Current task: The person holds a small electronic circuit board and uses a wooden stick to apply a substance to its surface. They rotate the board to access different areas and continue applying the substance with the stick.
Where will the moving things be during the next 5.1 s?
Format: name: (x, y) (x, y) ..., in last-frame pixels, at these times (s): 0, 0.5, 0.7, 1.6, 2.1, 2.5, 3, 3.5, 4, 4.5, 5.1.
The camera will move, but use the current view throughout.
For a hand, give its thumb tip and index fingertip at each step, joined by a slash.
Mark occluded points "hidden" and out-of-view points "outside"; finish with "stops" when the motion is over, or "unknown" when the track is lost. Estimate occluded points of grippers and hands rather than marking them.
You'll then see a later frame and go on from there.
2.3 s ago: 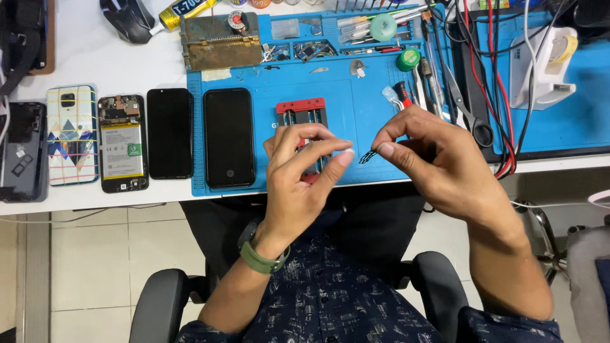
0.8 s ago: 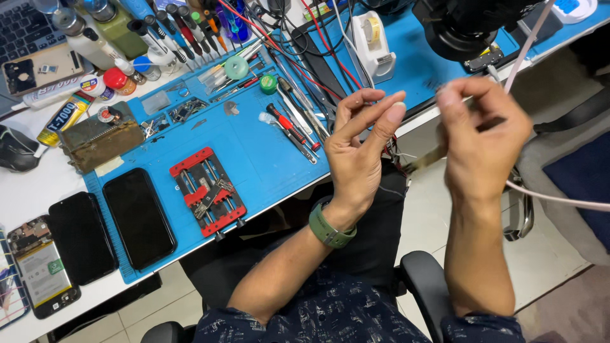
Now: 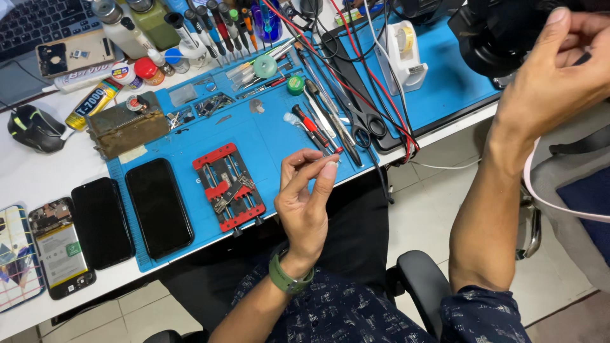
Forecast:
black A15 phone circuit board: (232, 193) (232, 193) (232, 193) (234, 188) (199, 209) (151, 250) (239, 215) (240, 242) (244, 259) (249, 264) (255, 270)
left hand: (331, 168)/(333, 158) (257, 202)/(259, 198) (231, 206)/(211, 192) (225, 200)/(222, 186) (189, 221)/(187, 205) (118, 259)/(116, 242) (195, 258)/(170, 235) (207, 262)/(218, 252) (218, 277)/(228, 259) (223, 282)/(232, 261) (223, 286)/(238, 254)
right hand: (568, 9)/(564, 26) (412, 135)/(424, 125) (310, 200)/(295, 180) (289, 125)/(284, 96) (479, 54)/(536, 22) (416, 105)/(424, 79) (271, 218)/(264, 195) (246, 216)/(243, 196) (247, 238)/(247, 210) (254, 240)/(250, 214) (256, 242)/(257, 219)

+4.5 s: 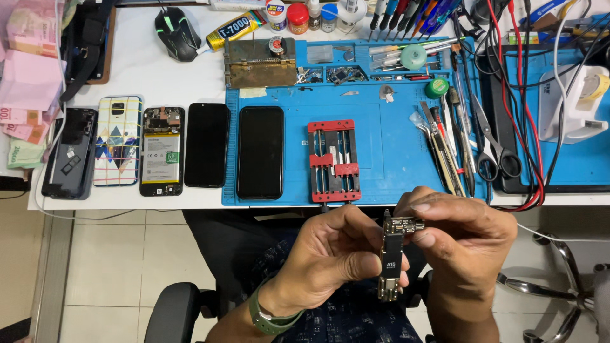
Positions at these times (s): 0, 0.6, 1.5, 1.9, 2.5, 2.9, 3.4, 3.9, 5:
black A15 phone circuit board: (393, 255) (395, 262) (359, 235) (363, 237) (361, 237) (354, 235) (356, 240) (367, 259) (361, 246)
left hand: (379, 264)/(379, 245) (378, 268)/(385, 241) (333, 245)/(315, 206) (332, 243)/(318, 217) (354, 260)/(323, 225) (349, 244)/(313, 220) (351, 253)/(298, 225) (351, 268)/(285, 244) (361, 263)/(321, 219)
right hand: (420, 237)/(419, 209) (416, 239)/(418, 215) (402, 251)/(409, 230) (414, 251)/(417, 231) (411, 252)/(415, 233) (399, 255)/(405, 223) (401, 256)/(407, 229) (405, 254)/(409, 236) (393, 255)/(412, 226)

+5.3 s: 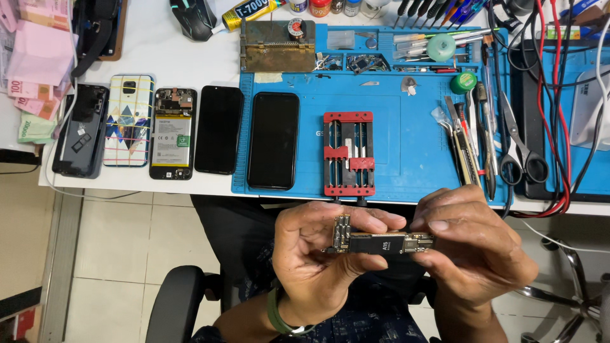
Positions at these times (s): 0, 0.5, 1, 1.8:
black A15 phone circuit board: (377, 243) (379, 241) (377, 233) (396, 226)
left hand: (378, 264)/(336, 214) (381, 267)/(335, 214) (377, 254)/(334, 210) (355, 245)/(362, 208)
right hand: (416, 255)/(438, 224) (417, 246)/(433, 218) (413, 237)/(432, 210) (423, 230)/(452, 211)

